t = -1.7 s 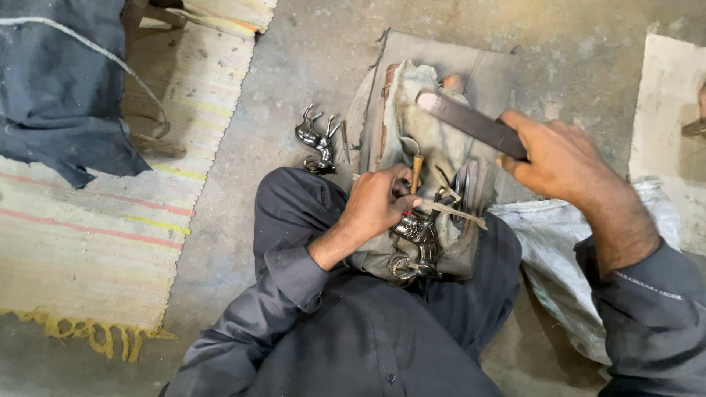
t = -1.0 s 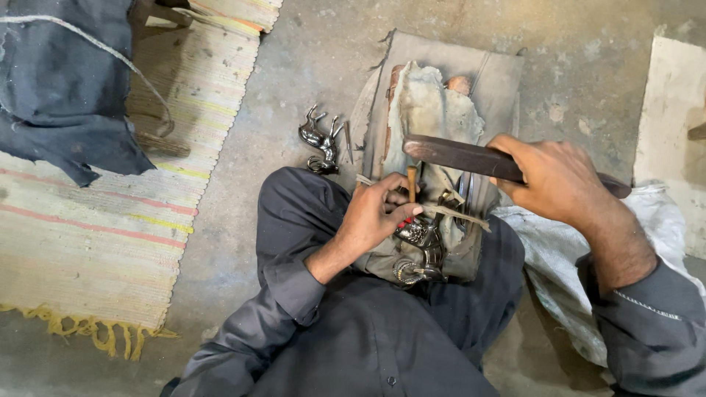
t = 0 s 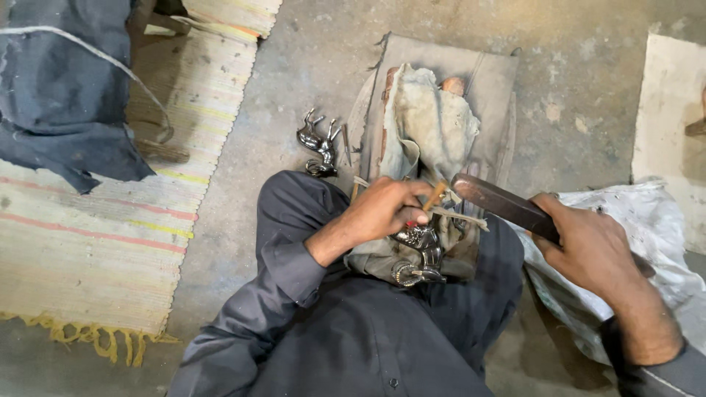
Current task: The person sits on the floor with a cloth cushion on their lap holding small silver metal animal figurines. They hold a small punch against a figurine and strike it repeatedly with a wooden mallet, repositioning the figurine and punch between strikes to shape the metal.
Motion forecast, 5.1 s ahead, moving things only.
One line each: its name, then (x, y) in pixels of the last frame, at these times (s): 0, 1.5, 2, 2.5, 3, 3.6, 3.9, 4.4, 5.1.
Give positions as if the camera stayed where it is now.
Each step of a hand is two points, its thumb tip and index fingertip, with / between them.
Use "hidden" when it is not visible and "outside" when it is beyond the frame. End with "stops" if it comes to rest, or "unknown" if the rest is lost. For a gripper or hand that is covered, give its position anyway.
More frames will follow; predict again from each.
dark wooden mallet stick: (549, 223) (499, 230) (537, 160) (513, 142) (529, 144) (535, 159) (561, 171) (561, 202) (531, 158)
small orange-brown punch: (434, 197) (420, 173) (416, 177) (407, 177) (402, 181) (411, 189) (429, 192) (425, 191) (410, 187)
left hand: (425, 220)/(431, 198) (419, 197)/(418, 171) (417, 201)/(413, 175) (415, 197)/(404, 177) (414, 202)/(399, 187) (416, 208)/(408, 186) (425, 212)/(430, 185) (421, 209)/(425, 182) (416, 209)/(404, 186)
right hand: (537, 236)/(535, 210) (477, 243)/(481, 228) (512, 169)/(493, 139) (497, 156)/(470, 122) (499, 153)/(467, 122) (516, 172)/(489, 136) (539, 182)/(530, 154) (542, 215)/(536, 182) (519, 173)/(498, 142)

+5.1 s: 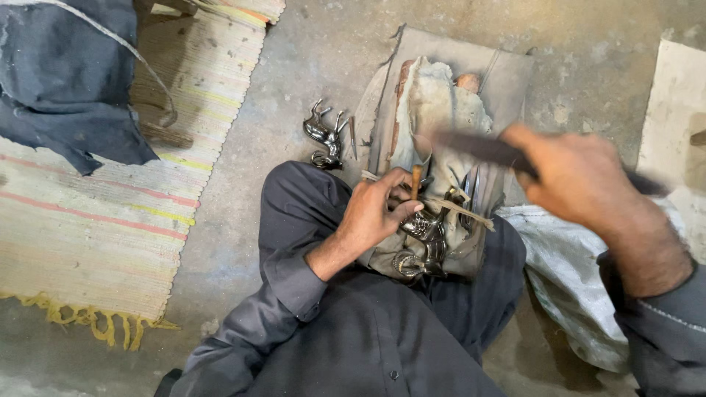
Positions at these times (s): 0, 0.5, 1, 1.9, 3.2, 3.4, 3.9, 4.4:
dark wooden mallet stick: (541, 161) (544, 178) (540, 223) (553, 255) (517, 264) (474, 272) (460, 260) (532, 250)
small orange-brown punch: (416, 184) (387, 171) (433, 198) (447, 211) (419, 175) (401, 173) (449, 181) (465, 197)
left hand: (421, 207)/(410, 183) (403, 189)/(396, 172) (432, 220)/(435, 188) (439, 230)/(454, 202) (417, 199)/(423, 174) (408, 199)/(409, 176) (446, 207)/(453, 175) (454, 218)/(466, 191)
right hand: (527, 175)/(508, 143) (523, 193)/(512, 164) (520, 230)/(529, 206) (539, 268)/(540, 237) (494, 272)/(503, 249) (445, 278)/(452, 267) (434, 259)/(437, 261) (504, 251)/(518, 237)

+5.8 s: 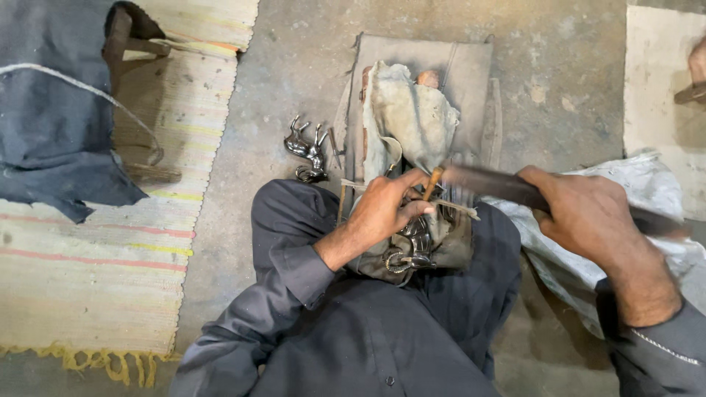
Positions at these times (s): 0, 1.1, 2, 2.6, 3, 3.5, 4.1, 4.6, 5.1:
dark wooden mallet stick: (563, 200) (548, 261) (554, 205) (569, 216) (560, 246) (565, 266) (547, 230) (556, 219) (571, 224)
small orange-brown punch: (430, 186) (464, 218) (438, 198) (442, 201) (455, 210) (459, 223) (442, 205) (431, 198) (444, 206)
left hand: (435, 209)/(428, 181) (445, 233)/(464, 214) (435, 220)/(436, 194) (437, 222)/(441, 194) (440, 228)/(457, 204) (439, 234)/(466, 216) (434, 226)/(440, 199) (432, 219)/(429, 192) (436, 225)/(444, 196)
right hand: (542, 207)/(526, 180) (529, 259)/(547, 242) (535, 212)/(533, 179) (549, 224)/(549, 188) (547, 253)/(558, 227) (532, 267)/(547, 247) (531, 239)/(542, 213) (539, 224)/(526, 193) (553, 237)/(549, 202)

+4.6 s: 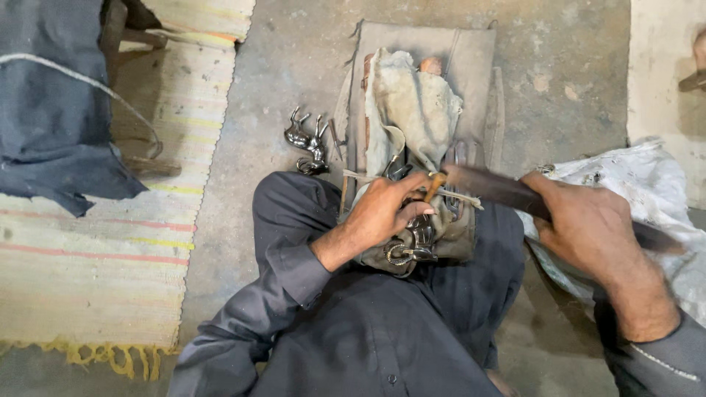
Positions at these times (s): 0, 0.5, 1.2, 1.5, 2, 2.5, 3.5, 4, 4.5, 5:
dark wooden mallet stick: (559, 208) (574, 213) (538, 265) (537, 265) (542, 229) (559, 220) (585, 249) (562, 277) (532, 277) (551, 221)
small orange-brown punch: (434, 189) (446, 196) (458, 217) (458, 212) (439, 200) (432, 193) (451, 214) (455, 227) (446, 207) (435, 203)
left hand: (434, 209)/(431, 182) (439, 216)/(446, 186) (437, 229)/(462, 210) (437, 227)/(462, 207) (432, 219)/(437, 195) (431, 214)/(426, 191) (435, 228)/(452, 207) (435, 235)/(451, 220) (434, 223)/(446, 200) (430, 221)/(430, 200)
right hand: (542, 214)/(529, 183) (556, 227)/(552, 192) (528, 269)/(542, 244) (518, 268)/(532, 244) (525, 238)/(540, 205) (539, 227)/(529, 190) (549, 251)/(570, 235) (543, 272)/(552, 243) (518, 283)/(531, 255) (533, 229)/(534, 193)

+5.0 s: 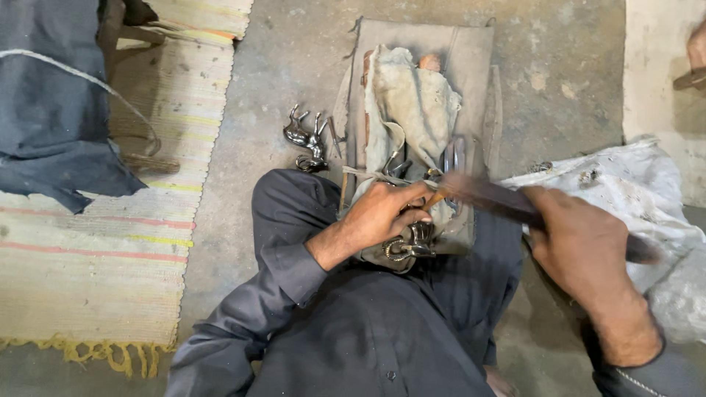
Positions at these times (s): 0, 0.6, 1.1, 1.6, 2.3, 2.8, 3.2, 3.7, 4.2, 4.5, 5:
dark wooden mallet stick: (548, 217) (558, 234) (555, 273) (553, 292) (511, 281) (516, 216) (566, 192) (547, 252) (545, 279) (517, 283) (541, 195)
small orange-brown punch: (434, 200) (444, 211) (458, 224) (455, 226) (432, 178) (425, 180) (445, 183) (460, 208) (463, 224) (454, 180) (433, 185)
left hand: (429, 218)/(428, 196) (421, 224)/(446, 203) (433, 223)/(458, 216) (430, 225)/(455, 218) (431, 202)/(431, 174) (430, 201)/(420, 178) (441, 206)/(445, 177) (439, 227)/(462, 204) (436, 229)/(460, 220) (442, 199)/(452, 177) (434, 207)/(432, 177)
right hand: (531, 225)/(532, 189) (545, 238)/(550, 208) (532, 272)/(545, 250) (528, 274)/(552, 271) (488, 277)/(498, 263) (492, 219)/(504, 191) (542, 194)/(533, 159) (524, 253)/(543, 242) (523, 270)/(550, 256) (503, 290)/(517, 261) (518, 202)/(525, 176)

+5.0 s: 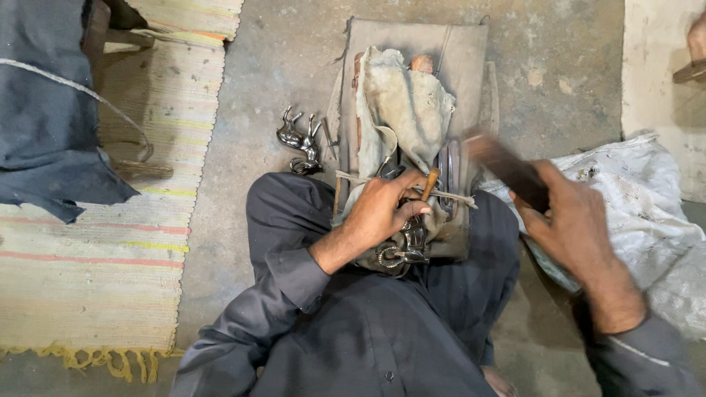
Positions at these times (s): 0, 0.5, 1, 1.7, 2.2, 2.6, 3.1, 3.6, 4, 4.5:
dark wooden mallet stick: (538, 195) (548, 176) (558, 178) (560, 238) (551, 234) (560, 239) (531, 281) (522, 237) (548, 186) (563, 184)
small orange-brown punch: (429, 186) (422, 192) (425, 194) (458, 207) (439, 193) (454, 208) (456, 229) (424, 192) (421, 194) (417, 187)
left hand: (430, 208)/(428, 178) (425, 212)/(419, 191) (429, 212)/(422, 189) (444, 225)/(463, 199) (435, 215)/(438, 186) (438, 225)/(456, 203) (434, 236)/(449, 224) (426, 213)/(421, 188) (424, 210)/(419, 189) (423, 208)/(414, 188)
right hand: (515, 202)/(522, 176) (524, 179)/(513, 153) (540, 185)/(527, 155) (546, 242)/(556, 212) (528, 230)/(544, 211) (546, 243)/(552, 214) (521, 278)/(536, 262) (504, 239)/(515, 220) (523, 194)/(513, 158) (542, 192)/(520, 165)

